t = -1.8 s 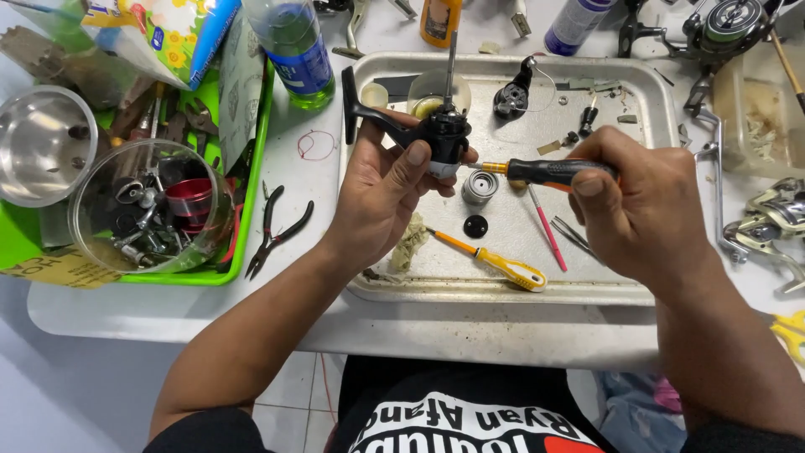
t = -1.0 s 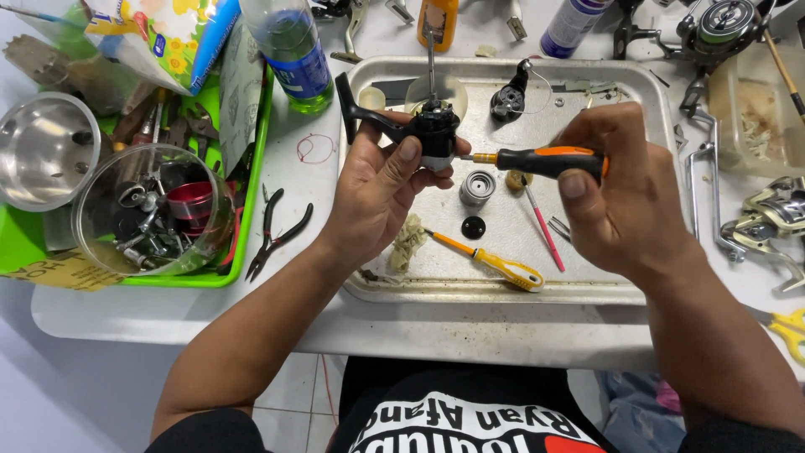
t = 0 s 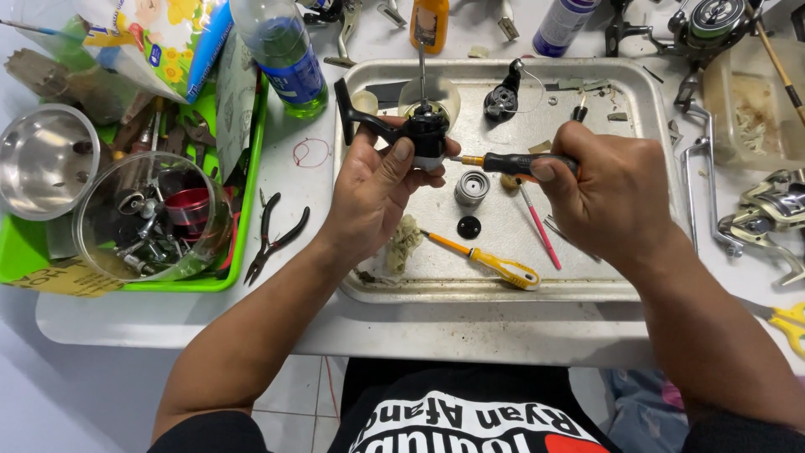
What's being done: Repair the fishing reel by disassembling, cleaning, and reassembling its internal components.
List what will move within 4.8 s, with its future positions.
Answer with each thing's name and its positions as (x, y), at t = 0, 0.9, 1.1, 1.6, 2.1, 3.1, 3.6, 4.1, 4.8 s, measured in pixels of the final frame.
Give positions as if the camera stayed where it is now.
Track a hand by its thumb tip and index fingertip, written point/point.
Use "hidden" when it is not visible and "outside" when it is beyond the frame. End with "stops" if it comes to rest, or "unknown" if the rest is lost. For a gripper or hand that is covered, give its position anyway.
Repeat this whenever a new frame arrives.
black fishing reel body: (423, 131) (413, 126) (415, 129) (418, 131) (423, 134) (438, 155) (476, 184) (481, 174) (473, 178)
black and orange screwdriver: (518, 165) (513, 165) (518, 161) (515, 181) (519, 183) (545, 174) (521, 178) stops
left hand: (407, 148)/(407, 129) (398, 144)/(396, 121) (396, 146)/(398, 127) (396, 142)/(407, 127) (401, 144)/(414, 133) (412, 157)/(423, 143) (457, 194)/(450, 169) (460, 198)/(459, 164) (451, 197)/(447, 168)
right hand: (542, 167)/(563, 179) (530, 183)/(551, 154) (543, 174)/(549, 146) (523, 202)/(553, 166) (534, 197)/(572, 201) (543, 179)/(531, 166) (471, 217)/(480, 170) (486, 197)/(485, 161) (477, 201)/(477, 165)

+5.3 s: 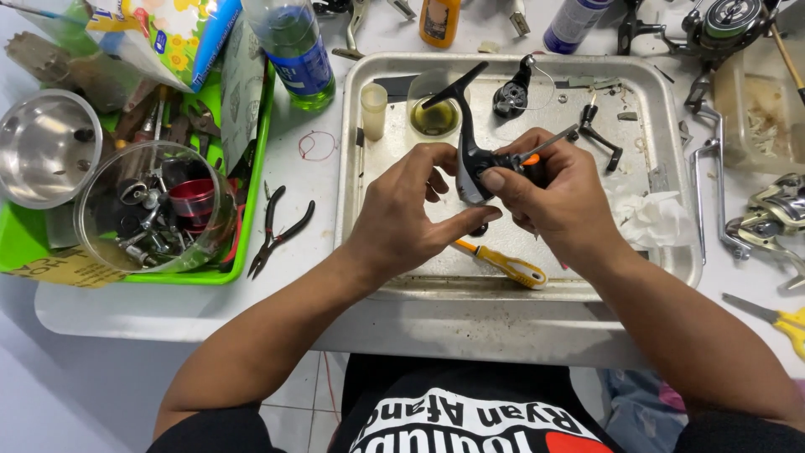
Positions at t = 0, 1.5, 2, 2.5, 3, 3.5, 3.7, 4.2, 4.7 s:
black fishing reel body: (481, 169) (468, 186) (481, 171) (442, 140) (434, 135) (433, 136) (428, 130) stops
black and orange screwdriver: (532, 170) (521, 182) (531, 170) (566, 162) (550, 177) (540, 180) (533, 170) (531, 166) (534, 161)
left hand: (493, 218)/(457, 163) (445, 179)/(442, 170) (461, 176)/(461, 164) (416, 142)/(438, 118) (407, 138)/(429, 113) (404, 139)/(421, 115) (398, 133)/(410, 108) (402, 138)/(404, 118) (404, 140)/(406, 120)
right hand: (490, 175)/(508, 168) (471, 213)/(478, 178) (482, 200)/(488, 162) (563, 178)/(614, 134) (564, 201)/(609, 171) (553, 200)/(572, 168) (540, 196)/(569, 136) (539, 183)/(571, 153) (567, 163)/(580, 192)

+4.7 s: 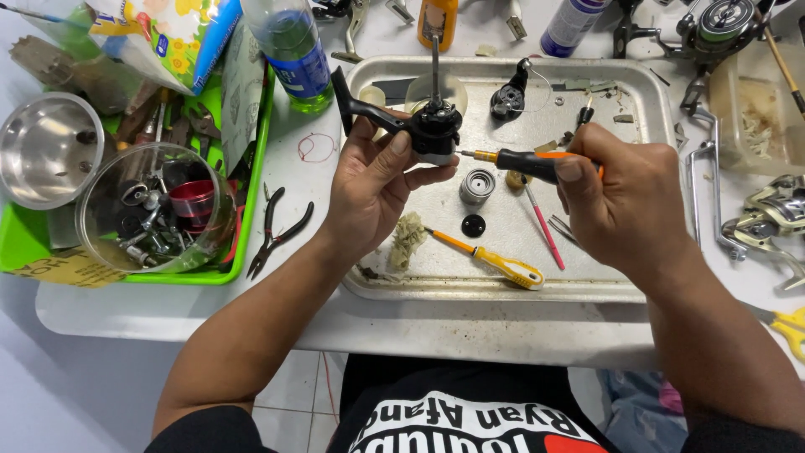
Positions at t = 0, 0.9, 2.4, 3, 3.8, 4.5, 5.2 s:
black fishing reel body: (429, 130) (428, 130) (462, 169) (462, 177) (460, 181) (492, 208) (455, 163)
black and orange screwdriver: (533, 164) (533, 156) (535, 206) (539, 208) (618, 212) (532, 238) (580, 197)
left hand: (404, 143)/(406, 123) (402, 144)/(394, 125) (441, 183)/(442, 156) (439, 188)/(442, 159) (454, 192)/(459, 165) (460, 205)/(474, 180) (438, 178)/(440, 148)
right hand: (566, 165)/(579, 194) (544, 169)/(563, 135) (489, 193)/(503, 174) (483, 200)/(502, 176) (543, 188)/(558, 163) (506, 208)/(547, 225) (534, 182)/(547, 166)

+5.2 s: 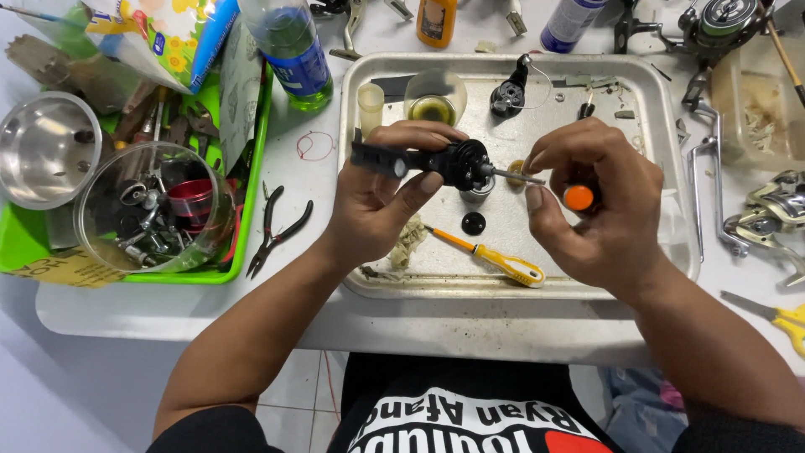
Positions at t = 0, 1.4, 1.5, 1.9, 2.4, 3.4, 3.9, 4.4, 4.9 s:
black fishing reel body: (453, 162) (447, 151) (450, 153) (457, 166) (442, 172) (459, 189) (431, 155) stops
black and orange screwdriver: (579, 195) (521, 211) (521, 207) (541, 220) (588, 197) (540, 212) (596, 178) (588, 162) (528, 181)
left hand: (436, 178)/(437, 147) (426, 173)/(421, 142) (426, 171)/(427, 135) (429, 180)/(435, 147) (424, 167)/(428, 144) (448, 178)/(458, 157) (405, 142)/(428, 124) (396, 139)/(421, 124) (399, 140)/(424, 121)
right hand: (533, 180)/(545, 164) (474, 211)/(478, 226) (474, 209)/(471, 190) (473, 215)/(506, 213) (519, 189)/(561, 142) (490, 199)/(504, 192) (516, 183)/(528, 180) (529, 174)/(526, 174) (509, 186)/(494, 155)

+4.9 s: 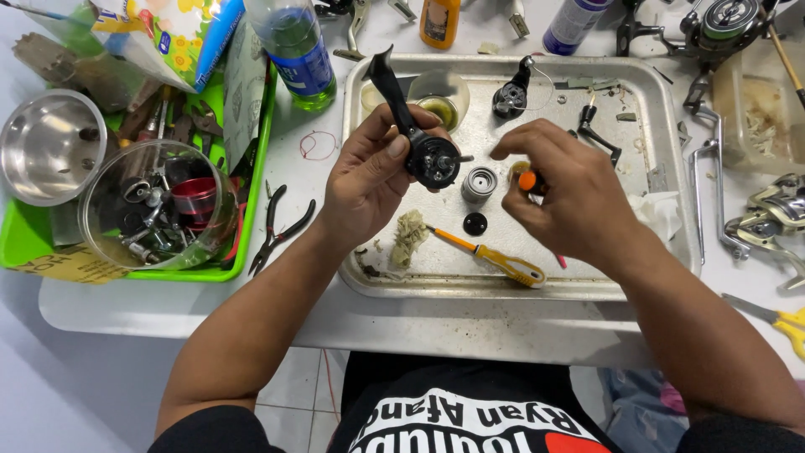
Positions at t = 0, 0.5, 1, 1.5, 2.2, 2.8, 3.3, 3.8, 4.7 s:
black fishing reel body: (429, 157) (447, 170) (460, 170) (463, 171) (434, 150) (447, 163) (457, 167) (454, 182) (455, 186)
black and orange screwdriver: (530, 182) (544, 192) (575, 201) (552, 214) (597, 152) (537, 194) (528, 214) (527, 227) (529, 232)
left hand: (400, 141)/(426, 122) (424, 158)/(449, 138) (438, 170)/(457, 142) (451, 178)/(464, 150) (413, 135)/(440, 120) (428, 147)/(454, 136) (444, 192)/(463, 131) (458, 223)/(461, 158) (452, 212)/(464, 163)
right hand: (510, 187)/(496, 156) (492, 181)/(516, 187) (498, 220)/(519, 156) (494, 188)/(494, 183) (546, 127)/(570, 157) (474, 203)/(497, 168) (482, 186)/(495, 179) (482, 201)/(494, 198) (483, 203)/(496, 202)

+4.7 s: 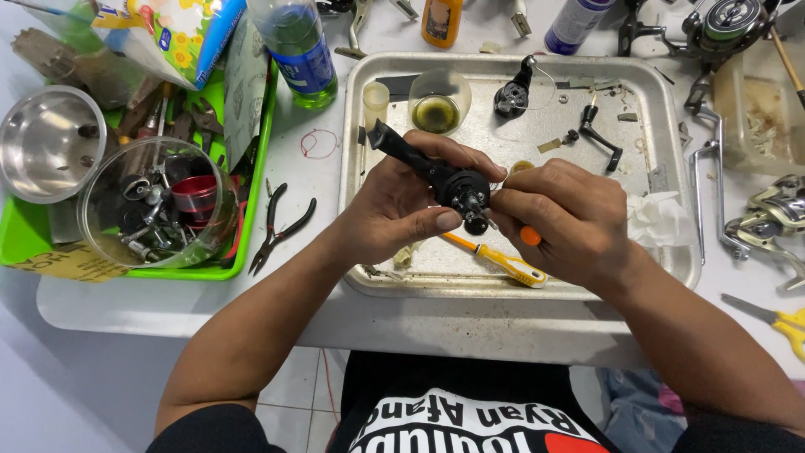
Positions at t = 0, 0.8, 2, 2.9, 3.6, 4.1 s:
black fishing reel body: (458, 187) (460, 183) (463, 184) (462, 184) (465, 177) (418, 127)
black and orange screwdriver: (531, 234) (527, 235) (522, 231) (529, 222) (527, 214) (494, 213)
left hand: (455, 214)/(467, 165) (456, 207)/(467, 161) (461, 215)/(461, 169) (451, 208)/(454, 167) (458, 201)/(465, 157) (416, 142)/(408, 100)
right hand: (485, 204)/(498, 203) (491, 205)/(506, 197) (481, 210)/(502, 207) (482, 205)/(491, 196) (468, 205)/(498, 189) (479, 235)/(479, 210)

